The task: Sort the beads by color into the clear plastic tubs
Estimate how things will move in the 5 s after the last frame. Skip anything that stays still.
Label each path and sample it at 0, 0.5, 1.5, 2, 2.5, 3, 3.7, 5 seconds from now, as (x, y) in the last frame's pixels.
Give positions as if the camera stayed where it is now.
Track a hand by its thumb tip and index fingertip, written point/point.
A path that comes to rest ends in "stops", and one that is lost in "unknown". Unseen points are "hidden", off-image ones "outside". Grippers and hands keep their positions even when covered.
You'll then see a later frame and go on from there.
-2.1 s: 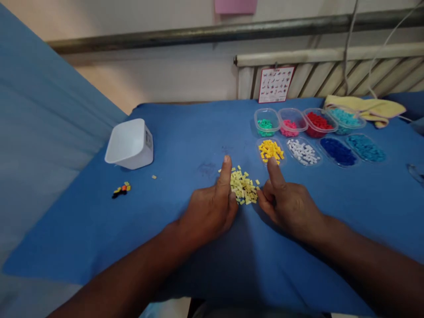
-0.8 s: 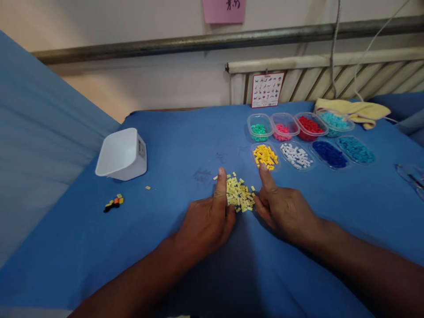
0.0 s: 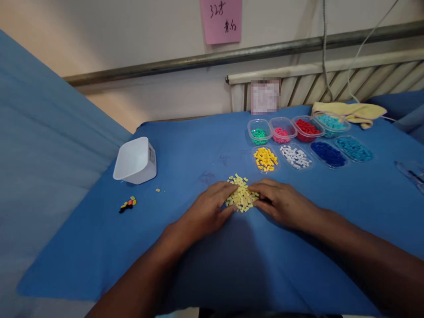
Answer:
clear lid for yellow beads: (266, 159) (266, 159) (266, 159) (266, 159) (266, 159) (263, 159) (264, 179) (281, 123)
pile of loose beads: (241, 195) (246, 194) (253, 184) (253, 191) (249, 196) (238, 200) stops
left hand: (234, 207)/(237, 187) (253, 211)/(248, 180) (265, 187)/(257, 171) (258, 192)/(253, 190) (259, 197)/(256, 193) (252, 149)/(255, 147) (257, 161)/(259, 157) (250, 145)/(252, 146)
right hand: (255, 202)/(246, 192) (260, 190)/(252, 188) (270, 172)/(263, 169) (268, 175)/(261, 173) (267, 183)/(258, 181) (279, 167)/(275, 162) (277, 171)/(270, 166) (286, 121)/(292, 125)

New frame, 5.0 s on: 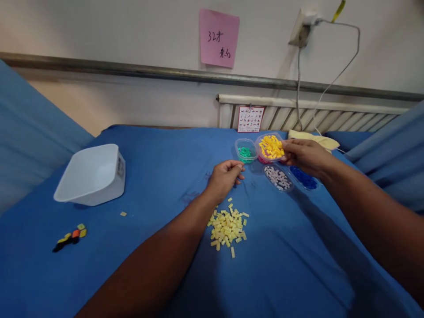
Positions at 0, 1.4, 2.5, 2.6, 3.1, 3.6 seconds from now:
clear lid for yellow beads: (271, 148) (251, 142) (170, 171) stops
clear lid for white beads: (278, 178) (278, 178) (277, 176) (277, 176) (290, 165) (276, 145)
left hand: (241, 166)/(243, 166) (241, 167)/(244, 167) (249, 173)/(250, 174) stops
right hand: (275, 147)/(279, 150) (258, 133)/(259, 134) (273, 185)/(289, 170) (273, 184)/(290, 168) (290, 177)/(303, 157) (282, 152)/(282, 140)

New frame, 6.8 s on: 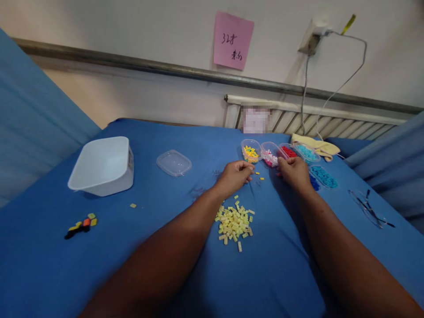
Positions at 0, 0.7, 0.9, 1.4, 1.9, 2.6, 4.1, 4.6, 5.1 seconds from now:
clear lid for dark blue beads: (314, 183) (314, 183) (314, 183) (314, 183) (314, 183) (314, 183) (314, 183) (314, 183) (307, 176)
clear tub for pink beads: (272, 155) (256, 177) (252, 176) (254, 179) (275, 148) (270, 145) stops
left hand: (250, 169)/(254, 170) (234, 150)/(236, 150) (234, 148)/(238, 153) (232, 147)/(238, 155) (228, 145)/(236, 158) (222, 146)/(231, 153) (243, 160)/(244, 165) (244, 150)/(250, 150) (237, 156)/(239, 157)
right hand: (278, 159)/(278, 168) (272, 184)/(276, 186) (271, 191)/(272, 192) (274, 195)/(276, 195) (279, 151)/(282, 158) (256, 157)/(260, 161) (258, 148)/(261, 156) (313, 169)/(319, 173) (299, 183)/(317, 175)

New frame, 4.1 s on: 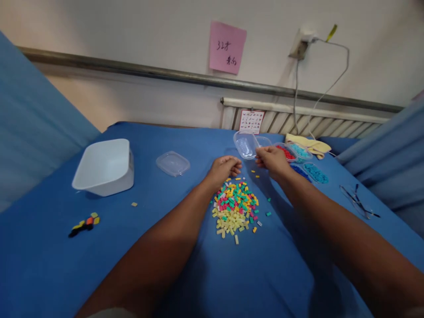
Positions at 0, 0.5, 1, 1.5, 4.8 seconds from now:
clear lid for dark blue beads: (300, 171) (300, 171) (299, 173) (274, 183) (171, 164)
left hand: (239, 159)/(241, 164) (240, 149)/(245, 149) (233, 155)/(235, 156) (241, 156)/(245, 157) (255, 173)/(253, 173)
right hand: (253, 148)/(256, 155) (305, 166)/(311, 170) (293, 180)/(310, 173) (279, 196)/(279, 168) (307, 174)/(325, 167)

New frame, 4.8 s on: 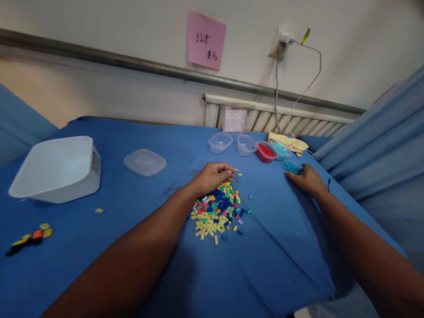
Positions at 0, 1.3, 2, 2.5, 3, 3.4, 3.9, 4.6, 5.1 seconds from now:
clear lid for teal beads: (291, 168) (221, 180) (185, 164) (143, 165) (147, 163) stops
clear tub for red beads: (266, 152) (266, 152) (266, 152) (266, 152) (266, 152) (266, 152) (264, 153) (271, 158) (264, 173)
pile of loose beads: (217, 210) (217, 210) (217, 210) (217, 210) (217, 210) (217, 210) (223, 214) (226, 206) (216, 202)
left hand: (236, 174)/(235, 174) (222, 156)/(226, 167) unknown
right hand: (287, 172)/(303, 166) (236, 193)/(213, 179) (189, 178)/(185, 148) (138, 180)/(154, 161) (196, 141)/(202, 132) (268, 158)/(277, 156) (260, 155)/(270, 152) (266, 159)/(277, 153) (265, 184)/(263, 156)

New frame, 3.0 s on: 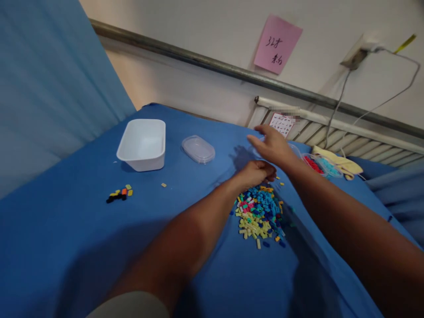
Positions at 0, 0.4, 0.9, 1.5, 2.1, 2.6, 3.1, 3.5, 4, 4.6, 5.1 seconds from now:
clear tub for red beads: (313, 164) (313, 164) (314, 163) (322, 170) (326, 185) (296, 189) (310, 190) (310, 180) (282, 155) (237, 142) (237, 142)
pile of loose beads: (260, 213) (260, 213) (266, 212) (266, 206) (260, 199) (261, 201) (264, 202) (266, 204) (263, 208) (264, 210) (262, 205)
left hand: (279, 168)/(277, 172) (274, 166)/(275, 169) (278, 204)/(279, 193) (276, 202)/(273, 184) (304, 255)/(301, 226) (292, 273)/(293, 251) (288, 240)/(289, 232) (289, 229)/(300, 224) (286, 226)/(285, 207) (282, 231)/(276, 220) (278, 211)/(271, 198)
right hand: (250, 136)/(255, 129) (316, 169)/(325, 170) (306, 164)/(317, 164) (313, 170)/(326, 166) (320, 196)/(324, 165) (300, 198)/(278, 180) (318, 204)/(285, 194) (323, 197)/(311, 164) (290, 166)/(295, 152) (250, 160)/(256, 153) (334, 166)/(350, 165)

